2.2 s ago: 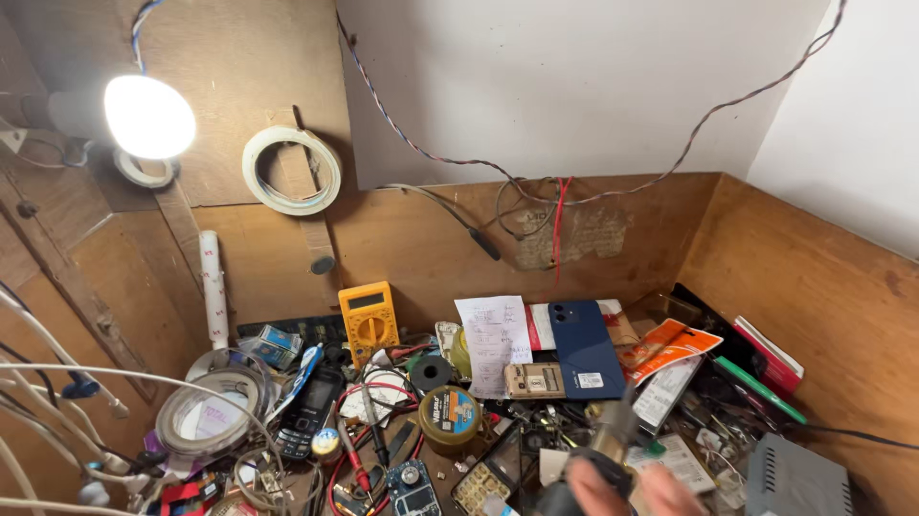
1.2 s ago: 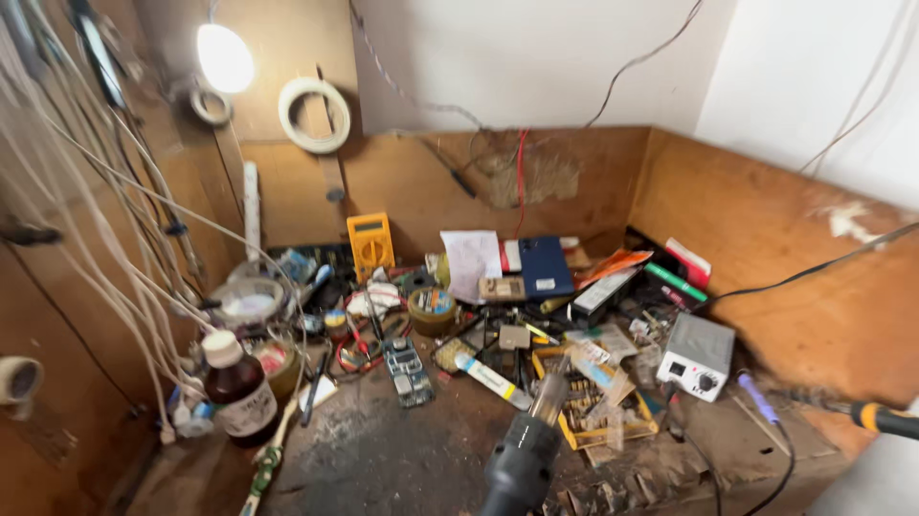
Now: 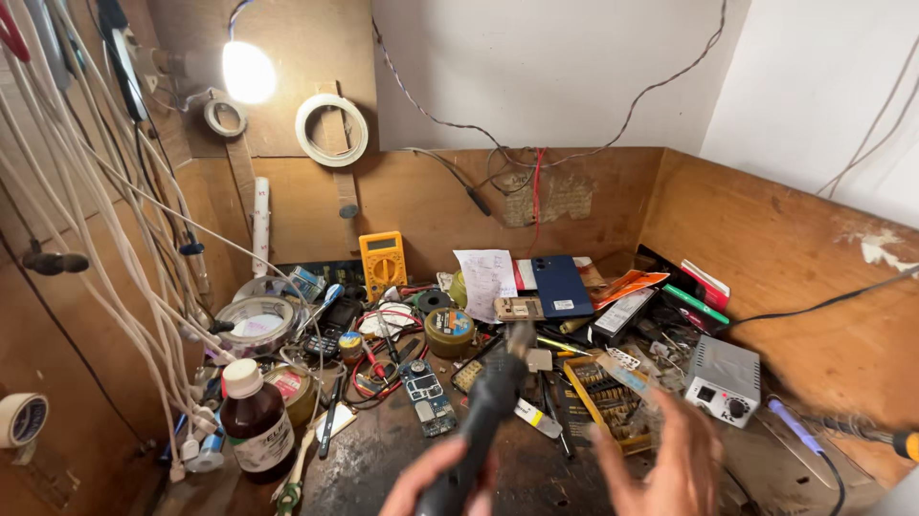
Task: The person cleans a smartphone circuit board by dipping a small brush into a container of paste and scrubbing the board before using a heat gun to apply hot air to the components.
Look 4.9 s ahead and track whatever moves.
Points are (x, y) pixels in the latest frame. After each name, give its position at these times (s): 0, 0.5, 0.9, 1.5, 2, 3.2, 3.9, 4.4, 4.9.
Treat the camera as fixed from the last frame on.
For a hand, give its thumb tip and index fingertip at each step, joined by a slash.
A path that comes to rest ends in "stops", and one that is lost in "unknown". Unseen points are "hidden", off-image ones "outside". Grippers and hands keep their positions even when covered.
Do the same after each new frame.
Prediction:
black hot air gun: (481, 423) (445, 298) (400, 324) (444, 285) (468, 301) (396, 348) (385, 361) (394, 373) (400, 376)
smartphone circuit board: (427, 397) (427, 397) (427, 397) hidden hidden (432, 371) (449, 400) stops
left hand: (486, 476)/(470, 431) (467, 314)/(428, 275) (428, 283)/(429, 304) (439, 302)/(455, 261) (502, 347)/(430, 308) (411, 399)/(385, 386) (399, 390)/(366, 381) (402, 410)/(377, 390) (405, 417)/(381, 391)
right hand: (602, 428)/(662, 383) (500, 324)/(529, 286) (493, 318)/(511, 292) (492, 362)/(489, 365) (483, 287)/(461, 312) (421, 409)/(453, 361) (470, 426)/(472, 382) (475, 420)/(476, 397) (472, 428)/(469, 392)

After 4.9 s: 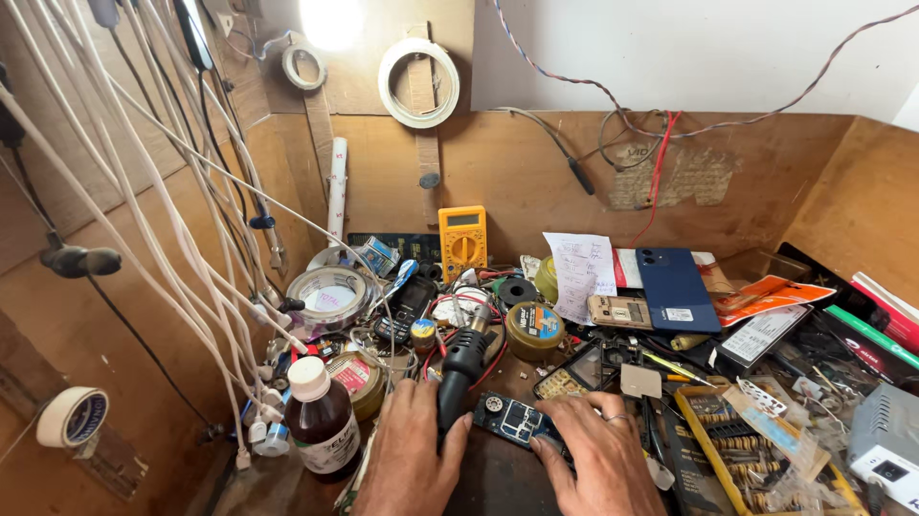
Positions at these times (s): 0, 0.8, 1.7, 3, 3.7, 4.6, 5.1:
black hot air gun: (459, 373) (432, 357) (435, 367) (448, 377) (455, 374) (455, 421) (461, 412)
smartphone circuit board: (523, 424) (522, 429) (522, 429) (522, 429) (531, 437) (550, 433) (550, 433)
flat metal pry tool with white, blue and yellow label: (652, 466) hidden hidden hidden hidden (612, 427) (615, 429)
red and black multimeter probes with leads: (491, 351) (477, 349) (469, 314) (450, 323) stops
left hand: (463, 420)/(437, 386) (440, 398)/(413, 371) (443, 414)/(417, 381) (457, 427)/(425, 387) (483, 418)/(456, 398) (464, 466)/(427, 434) (493, 448)/(438, 370)
right hand: (540, 443)/(538, 400) (478, 384)/(477, 374) (477, 343)/(487, 322) (518, 405)/(529, 384) (546, 462)/(545, 400) (585, 413)/(589, 402) (576, 381)/(581, 363)

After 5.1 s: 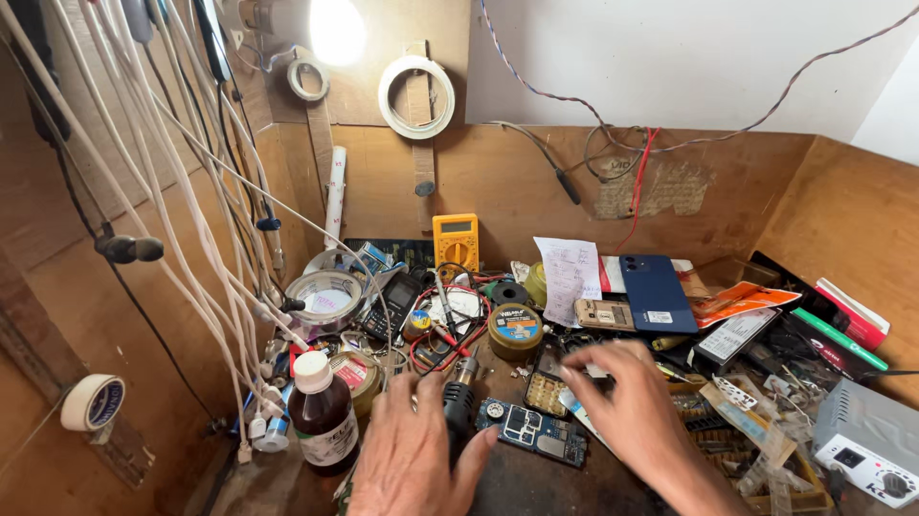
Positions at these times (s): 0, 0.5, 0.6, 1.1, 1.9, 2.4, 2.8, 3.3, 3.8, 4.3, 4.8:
translucent yellow paste jar: (536, 282) (536, 282) (536, 282) (536, 282) (536, 282) (544, 277) (531, 237) (529, 267) (553, 296) (480, 309) (502, 316)
yellow-labelled jar lid: hidden hidden (553, 271) (553, 271) (553, 271) (554, 277) (545, 239) (547, 272) (579, 282) (520, 308) hidden
handwritten paper slip: (569, 278) (565, 253) (560, 250) (565, 254) (616, 235) (606, 243) (600, 249) (590, 260) stops
left hand: (489, 439)/(436, 365) (520, 419)/(483, 354) (518, 418)/(485, 358) (536, 415)/(514, 364) (536, 402)/(518, 356) (544, 368)/(520, 349) (513, 318)/(510, 325) (493, 269)/(534, 273) (507, 282)/(545, 286) (434, 296)/(486, 299) (456, 303)/(520, 310)
right hand: (567, 377)/(572, 361) (571, 307)/(542, 307) (575, 302)/(552, 301) (572, 292)/(552, 281) (571, 289)/(571, 280) (549, 310)/(552, 263) (531, 277)/(533, 218) (535, 320)/(525, 258) (580, 298)/(552, 265) (512, 343)/(514, 288) (641, 371)/(632, 362)

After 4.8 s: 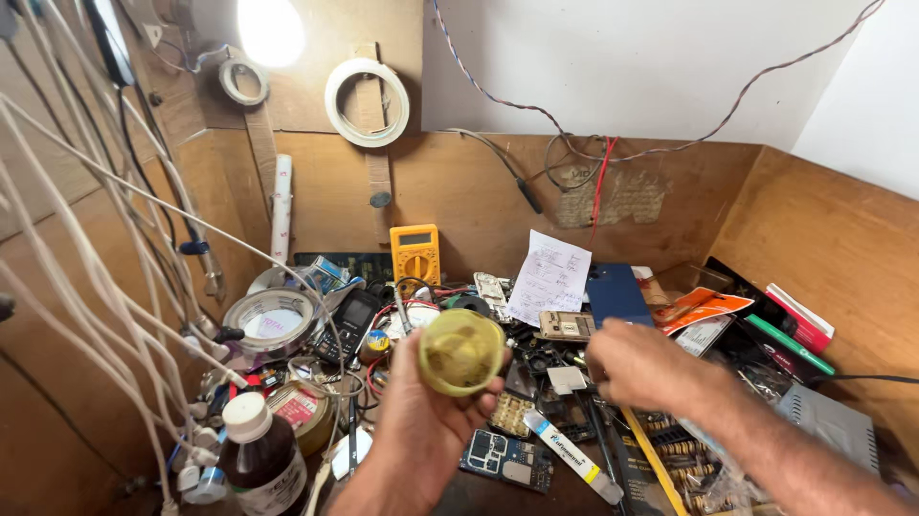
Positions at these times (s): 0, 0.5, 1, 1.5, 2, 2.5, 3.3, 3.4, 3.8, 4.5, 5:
translucent yellow paste jar: (459, 353) (481, 361) (482, 365) (482, 365) (485, 367) (492, 372) (494, 379) (492, 376) (483, 367) (530, 361) (542, 379)
thin yellow and black applicator tool: hidden hidden hidden hidden (576, 365) (536, 407) (534, 423) (543, 423) (561, 404) (618, 390) (602, 411)
left hand: (414, 330)/(483, 334) (441, 341)/(505, 340) (441, 341)/(500, 350) (442, 334)/(494, 350) (449, 332)/(496, 336) (455, 338)/(492, 340) (452, 346)/(496, 339) (452, 340)/(496, 335) (443, 340)/(485, 338) (492, 325)/(521, 306) (511, 346)/(538, 315)
right hand: (608, 387)/(599, 377) (614, 383)/(607, 362) (646, 343)/(624, 333) (659, 336)/(651, 321) (592, 382)/(579, 358) (554, 427)/(540, 395) (539, 435)/(525, 412) (547, 433)/(528, 407) (573, 412)/(561, 403) (646, 409)/(627, 390) (590, 422)/(584, 397)

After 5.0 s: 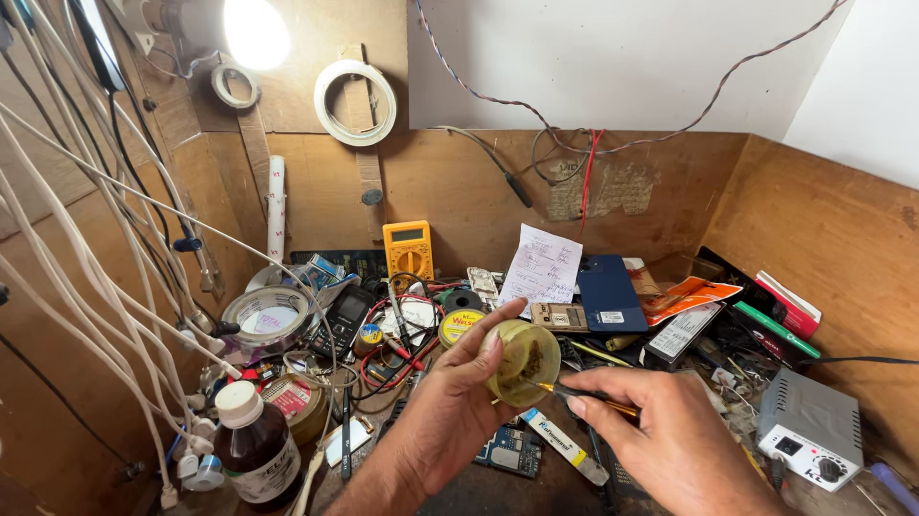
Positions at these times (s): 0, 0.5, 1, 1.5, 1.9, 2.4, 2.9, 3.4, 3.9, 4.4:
translucent yellow paste jar: (521, 363) (508, 355) (497, 353) (497, 358) (492, 347) (493, 355) (488, 356) (483, 362) (448, 356) (480, 332)
thin yellow and black applicator tool: (586, 397) (569, 388) (547, 385) (524, 401) (540, 386) (520, 399) (514, 407) (510, 412) (527, 442) (517, 444)
left hand: (493, 333)/(521, 304) (488, 325)/(513, 300) (485, 329)/(506, 301) (481, 334)/(504, 308) (476, 326)/(498, 294) (480, 337)/(502, 305) (466, 335)/(490, 306) (468, 340)/(488, 315) (439, 334)/(453, 305) (510, 354)/(480, 296)
right hand: (574, 408)/(569, 384) (537, 393)/(538, 369) (529, 392)/(529, 369) (533, 404)/(530, 409) (544, 388)/(534, 382) (518, 405)/(512, 389) (521, 407)/(512, 405) (524, 419)/(513, 410) (520, 446)/(519, 433) (517, 459)/(512, 427)

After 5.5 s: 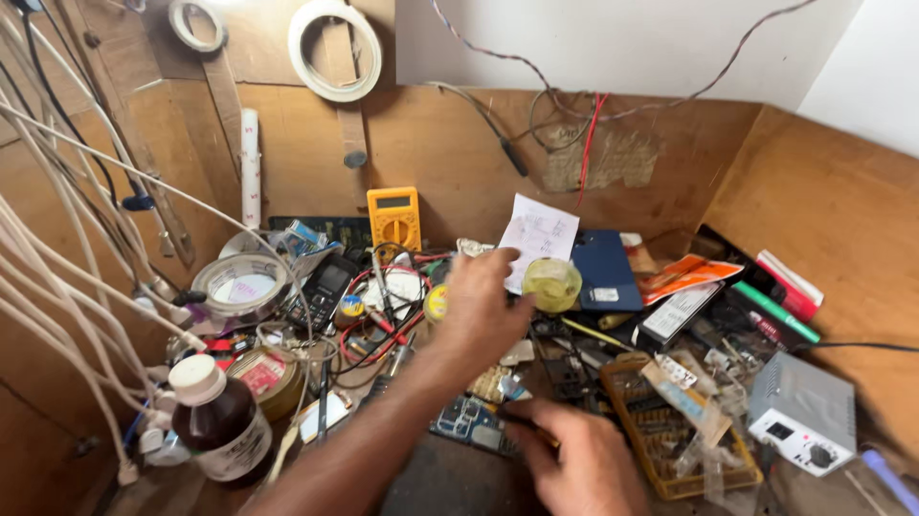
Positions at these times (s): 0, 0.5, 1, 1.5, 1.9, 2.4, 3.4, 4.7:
thin yellow and black applicator tool: (517, 417) (530, 434) (527, 438) (519, 430) (511, 435) (512, 432) (521, 438) (511, 457)
left hand: (532, 296)/(517, 248) (419, 415)/(458, 350) (434, 439)/(458, 375) (465, 438)/(455, 391) (465, 438)/(452, 384) (465, 437)/(448, 390) (463, 433)/(450, 397) (451, 439)/(443, 396)
right hand: (514, 431)/(510, 402) (514, 437)/(515, 406) (515, 446)/(516, 414) (528, 448)/(524, 413) (518, 455)/(515, 424) (516, 448)/(520, 418) (508, 435)/(519, 418) (508, 470)/(505, 433)

